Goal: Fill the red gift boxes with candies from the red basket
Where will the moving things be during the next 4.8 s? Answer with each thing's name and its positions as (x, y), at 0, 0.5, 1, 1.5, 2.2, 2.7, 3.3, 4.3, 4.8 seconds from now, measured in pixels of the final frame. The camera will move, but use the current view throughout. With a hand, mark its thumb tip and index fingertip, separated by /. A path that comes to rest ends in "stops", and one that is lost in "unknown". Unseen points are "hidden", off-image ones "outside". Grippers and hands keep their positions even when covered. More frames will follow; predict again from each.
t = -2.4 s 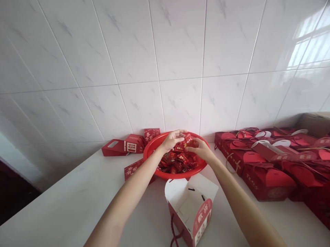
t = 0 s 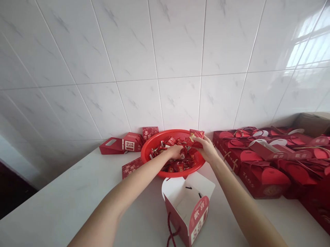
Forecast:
red gift box with cord handle: (187, 209) (187, 209) (187, 209) (187, 209) (188, 211) (187, 213) (188, 216) (186, 221) (182, 213)
bunch of red-wrapped candies: (195, 138) (193, 136) (197, 136) (198, 136) (199, 153) (185, 181) (180, 187) (178, 229) (178, 229)
left hand: (185, 156)/(184, 154) (184, 135)/(184, 132) (188, 154)/(193, 153) (195, 148)/(192, 152) (177, 193)/(177, 187) (171, 214)/(173, 186) (172, 218)/(175, 194) (168, 230)/(176, 199) (171, 227)/(162, 207)
right hand: (192, 137)/(194, 136) (191, 137)/(193, 134) (194, 135)/(196, 133) (195, 135)/(197, 133) (200, 158)/(193, 146) (187, 196)/(185, 183) (180, 187)/(185, 183) (194, 210)/(187, 208) (199, 218)/(206, 220)

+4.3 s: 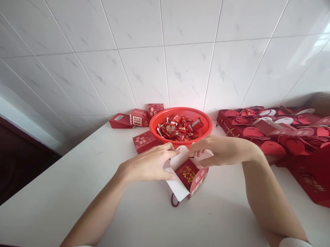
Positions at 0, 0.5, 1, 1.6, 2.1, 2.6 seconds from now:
left hand: (177, 177)/(182, 159) (179, 175)/(170, 165) (178, 165)/(172, 159) (177, 166)/(173, 161) stops
right hand: (198, 165)/(192, 164) (202, 169)/(207, 172) (204, 164)/(196, 151) (195, 172)/(197, 174) (196, 179)/(205, 174) (196, 180)/(207, 173)

